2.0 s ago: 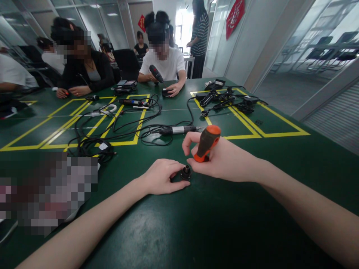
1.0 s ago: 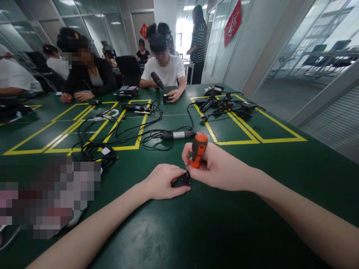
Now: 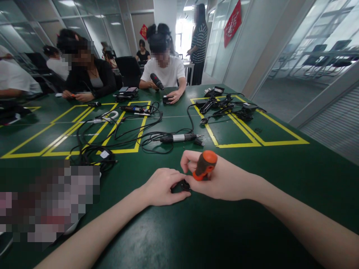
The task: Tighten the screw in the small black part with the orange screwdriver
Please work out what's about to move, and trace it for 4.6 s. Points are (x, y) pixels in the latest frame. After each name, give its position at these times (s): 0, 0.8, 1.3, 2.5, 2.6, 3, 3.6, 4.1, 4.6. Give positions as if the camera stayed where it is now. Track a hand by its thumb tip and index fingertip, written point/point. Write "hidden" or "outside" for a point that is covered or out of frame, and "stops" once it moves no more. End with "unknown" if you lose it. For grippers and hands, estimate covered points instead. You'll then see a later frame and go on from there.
orange and black screwdriver: (202, 170) (202, 163) (207, 165) (194, 160) (199, 161) (197, 164) (207, 165) (194, 160) (199, 163)
right hand: (193, 184)/(189, 177) (192, 179)/(185, 177) (190, 178)/(184, 176) (190, 175)/(181, 173) (192, 178)/(182, 172) (187, 177)/(186, 177) (191, 178)/(186, 176) (191, 178)/(185, 176) (192, 180)/(187, 178)

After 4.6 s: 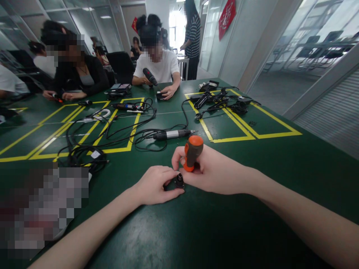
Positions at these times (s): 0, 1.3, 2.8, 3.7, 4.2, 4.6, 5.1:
orange and black screwdriver: (191, 159) (199, 162) (195, 158) (202, 161) (200, 160) (201, 161) (195, 159)

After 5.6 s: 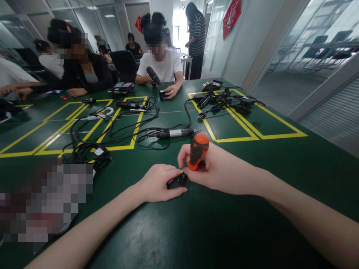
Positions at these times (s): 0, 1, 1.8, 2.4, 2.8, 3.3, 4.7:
orange and black screwdriver: (196, 158) (198, 160) (196, 159) (193, 162) (189, 160) (185, 152) (182, 153)
left hand: (186, 189)/(176, 186) (185, 187)/(176, 186) (183, 185)/(179, 182) stops
right hand: (188, 174)/(182, 174) (191, 179)/(181, 173) (189, 179)/(187, 173) (177, 187)/(186, 179) (182, 181)/(174, 169) (185, 175)/(173, 160) (184, 173)/(179, 167)

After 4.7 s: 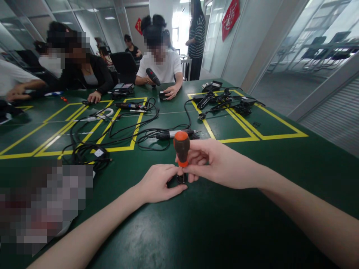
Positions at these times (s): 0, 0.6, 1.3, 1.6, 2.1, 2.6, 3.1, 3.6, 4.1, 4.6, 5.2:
orange and black screwdriver: (182, 154) (189, 152) (184, 151) (196, 148) (209, 149) (216, 156) (215, 153) (213, 159) (216, 153) (219, 151) (215, 150)
left hand: (185, 187)/(181, 182) (185, 186)/(179, 182) (184, 187)/(186, 170) (183, 184)/(190, 164) (182, 184)/(190, 163) (183, 185)/(185, 177) (183, 182)/(189, 168) (184, 181)/(189, 171) (185, 180)/(190, 170) (185, 180)/(190, 171) (185, 181)/(190, 173)
right hand: (184, 174)/(179, 168) (175, 167)/(181, 173) (183, 163)/(164, 136) (192, 145)/(187, 137) (216, 129)/(223, 145) (216, 136)/(217, 163) (221, 139)/(218, 150) (213, 134)/(211, 162) (222, 134)/(220, 152) (228, 130)/(223, 151) (220, 127)/(218, 149)

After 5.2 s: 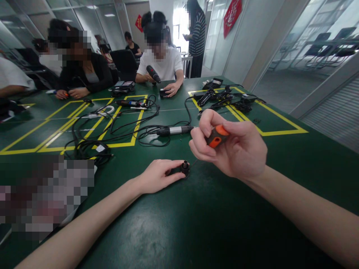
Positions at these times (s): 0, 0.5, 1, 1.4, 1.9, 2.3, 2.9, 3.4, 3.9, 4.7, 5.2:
orange and black screwdriver: (213, 140) (211, 138) (213, 142) (208, 140) (212, 147) (219, 153) (212, 148) (222, 143) (211, 177) (201, 185) (204, 181)
small black part: (181, 170) (182, 172) (182, 173) (182, 173) (182, 173) (181, 174) (182, 172) (181, 173) (183, 172) (181, 181) (177, 167)
left hand: (185, 176)/(190, 168) (186, 178)/(190, 170) (187, 180)/(189, 171) (187, 180)/(188, 175) (187, 180)/(189, 172) (186, 180)/(187, 176) (186, 185)/(187, 169) (187, 186)/(191, 166) (186, 177)/(184, 175) (181, 172)/(175, 183) (181, 160)/(174, 170)
right hand: (218, 118)/(216, 140) (218, 114)/(213, 135) (225, 107)/(209, 143) (213, 115)/(206, 144) (218, 123)/(212, 145) (220, 121)/(219, 160) (228, 116)/(209, 151) (243, 104)/(222, 152) (195, 174)/(194, 174) (188, 182)/(193, 186) (192, 180)/(185, 175)

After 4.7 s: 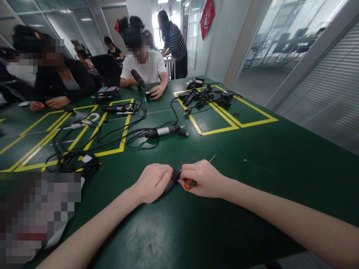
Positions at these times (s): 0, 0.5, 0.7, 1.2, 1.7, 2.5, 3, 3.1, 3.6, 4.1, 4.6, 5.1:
orange and black screwdriver: (192, 182) (195, 177) (194, 180) (193, 185) (197, 167) (182, 146) (180, 147) (179, 146) (179, 144) (179, 145) (182, 146) (179, 147)
small black part: (173, 180) (167, 167) (166, 162) (167, 170) (169, 171) (169, 171) (169, 170) (169, 170) (170, 169) stops
left hand: (172, 171)/(167, 184) (170, 160)/(165, 171) (170, 159)/(166, 164) (178, 176)/(169, 172) (174, 180)/(177, 163) (176, 179)/(174, 173) (176, 179)/(174, 172) (176, 179)/(174, 171) (171, 177)/(174, 165) (172, 179)/(171, 168) (171, 179)/(169, 168) (170, 174)/(171, 162)
right hand: (180, 181)/(185, 184) (184, 178)/(177, 175) (184, 180)/(178, 179) (186, 184)/(180, 185) (191, 167)/(183, 165) (165, 149)/(174, 150) (167, 161)/(174, 160) (167, 162)/(172, 159) (175, 163)/(168, 156) (174, 162)/(171, 160) (174, 163)/(171, 162) (173, 166)/(168, 160)

